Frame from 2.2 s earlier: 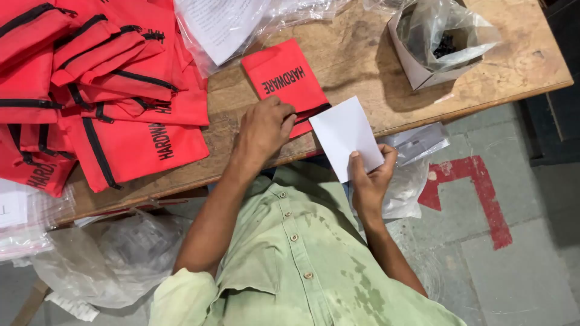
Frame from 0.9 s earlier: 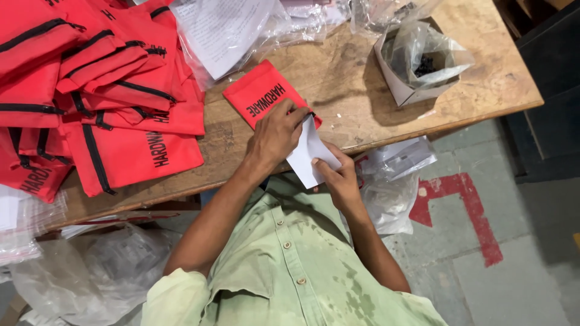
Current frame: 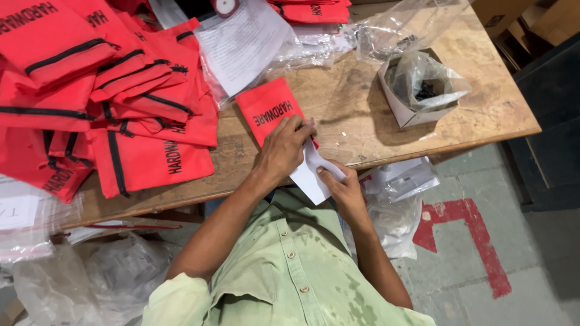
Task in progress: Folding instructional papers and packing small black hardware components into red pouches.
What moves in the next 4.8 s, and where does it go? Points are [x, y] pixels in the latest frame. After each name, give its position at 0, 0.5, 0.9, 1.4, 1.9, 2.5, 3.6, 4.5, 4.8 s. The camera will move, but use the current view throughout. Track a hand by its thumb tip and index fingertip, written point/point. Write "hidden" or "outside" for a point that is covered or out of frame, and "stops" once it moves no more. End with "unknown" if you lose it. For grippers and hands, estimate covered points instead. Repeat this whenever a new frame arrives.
red HARDWARE zip pouch: [274, 113] [280, 108] [262, 119] [288, 115] [300, 129] [308, 128] [283, 116] stops
folded white paper: [314, 172] [323, 157] [317, 165] [328, 159] [321, 166] [321, 156] hidden hidden hidden
left hand: [303, 141]/[312, 134] [291, 142]/[297, 130] [301, 134]/[301, 124] [307, 154]/[317, 138] [310, 162]/[322, 148] [311, 155]/[320, 141] [289, 156]/[284, 129] [288, 157]/[284, 136] [288, 153]/[282, 131]
right hand: [320, 169]/[313, 165] [332, 157]/[327, 153] [323, 164]/[319, 158] [331, 152]/[338, 147] [328, 165]/[321, 158] [317, 167]/[328, 155] [317, 138]/[315, 126] [412, 92]/[422, 84] [416, 85]/[418, 81]

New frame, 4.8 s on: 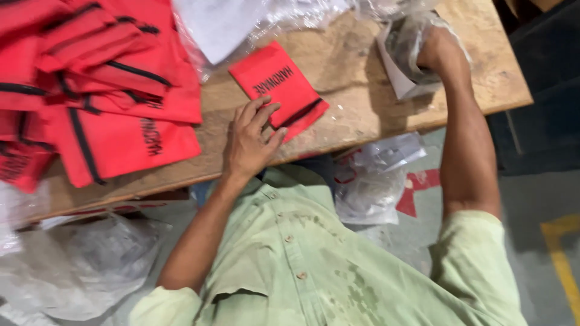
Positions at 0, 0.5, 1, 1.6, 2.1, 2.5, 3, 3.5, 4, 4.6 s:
handful of small black screws: hidden hidden hidden hidden [268, 80] [260, 83] [263, 86] [261, 84] [261, 86] [266, 94]
left hand: [284, 133]/[277, 108] [270, 94]/[267, 79] [266, 65]/[280, 59] [236, 58]/[283, 57] [235, 69]/[271, 62] [235, 68]/[271, 61] [244, 71]/[278, 70] [236, 70]/[278, 68] [233, 69]/[277, 66] [238, 74]/[277, 71]
right hand: [414, 53]/[416, 48] [423, 41]/[419, 44] [422, 50]/[422, 37] [291, 71]/[281, 60] [279, 80]/[274, 67] [287, 65]/[283, 57] [292, 48]/[283, 60] [278, 66]/[270, 63] [299, 49]/[297, 34] [278, 68]/[273, 49]

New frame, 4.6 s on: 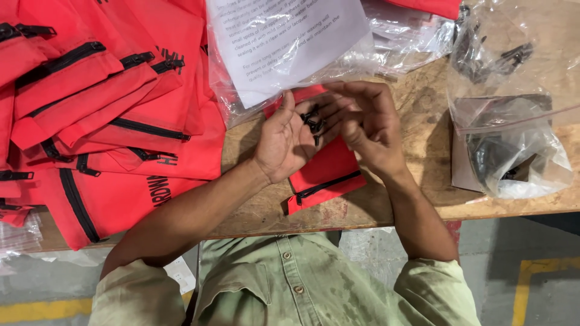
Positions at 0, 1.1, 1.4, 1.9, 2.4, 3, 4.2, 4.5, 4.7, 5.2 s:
handful of small black screws: [313, 122] [312, 124] [319, 124] [333, 134] [333, 118] [324, 118] [329, 111] stops
left hand: [284, 87]/[335, 94] [281, 88]/[339, 94] [289, 91]/[342, 98] [311, 101]/[349, 106] [297, 84]/[354, 89] stops
right hand: [346, 125]/[347, 88] [372, 109]/[378, 78] [506, 99]/[554, 85] outside [367, 125]/[370, 104] [327, 119]/[322, 102] [363, 111]/[349, 102] [360, 121]/[341, 112] [360, 122]/[344, 114] [386, 100]/[381, 81]

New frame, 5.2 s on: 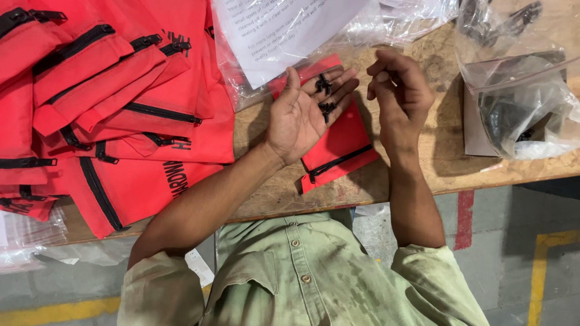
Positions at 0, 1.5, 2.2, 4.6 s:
red HARDWARE zip pouch: [333, 131] [319, 114] [324, 114] [320, 112]
handful of small black screws: [324, 98] [384, 179] [353, 151] hidden
left hand: [285, 67]/[344, 70] [329, 163]/[327, 152] [347, 143]/[349, 136] [337, 140]/[338, 137]
right hand: [381, 79]/[375, 59] [427, 167]/[386, 154] [400, 136]/[372, 138] outside

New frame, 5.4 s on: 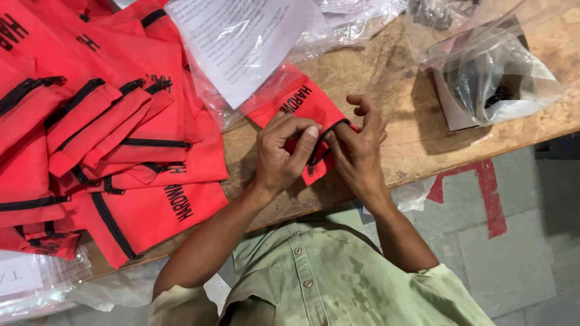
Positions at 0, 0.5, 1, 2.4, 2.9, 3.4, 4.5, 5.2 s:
red HARDWARE zip pouch: [295, 113] [320, 115] [315, 112] [323, 98] [232, 44] outside [19, 121] [19, 121]
printed instruction sheet: [240, 41] [240, 41] [240, 41] [240, 41] [240, 41] [240, 41] [240, 41] [248, 17]
left hand: [313, 128]/[314, 124] [316, 143]/[320, 126] [328, 165]/[331, 151] [338, 169]/[338, 166] [332, 169]/[330, 161] [334, 171]/[340, 146] [320, 149]/[326, 138] [320, 152]/[330, 139]
right hand: [328, 132]/[334, 126] [314, 178]/[314, 160] [333, 161]/[334, 156] unknown

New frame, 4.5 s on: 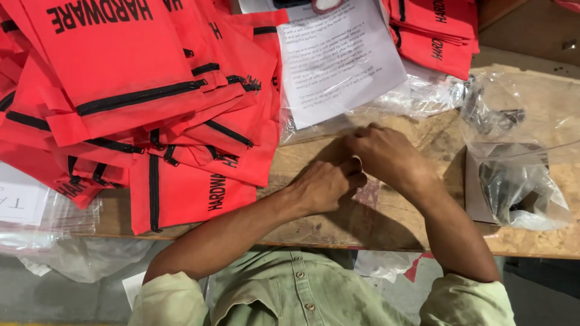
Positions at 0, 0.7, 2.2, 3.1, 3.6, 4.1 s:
left hand: [349, 188]/[361, 182] [342, 192]/[356, 183] [344, 192]/[361, 181] [348, 194]/[360, 180] [348, 194]/[363, 180] [367, 199]/[377, 186]
right hand: [363, 159]/[353, 151] [332, 132]/[315, 107] [308, 123]/[301, 117] [314, 115]/[305, 107] [301, 116]/[297, 95] [318, 123]/[304, 127]

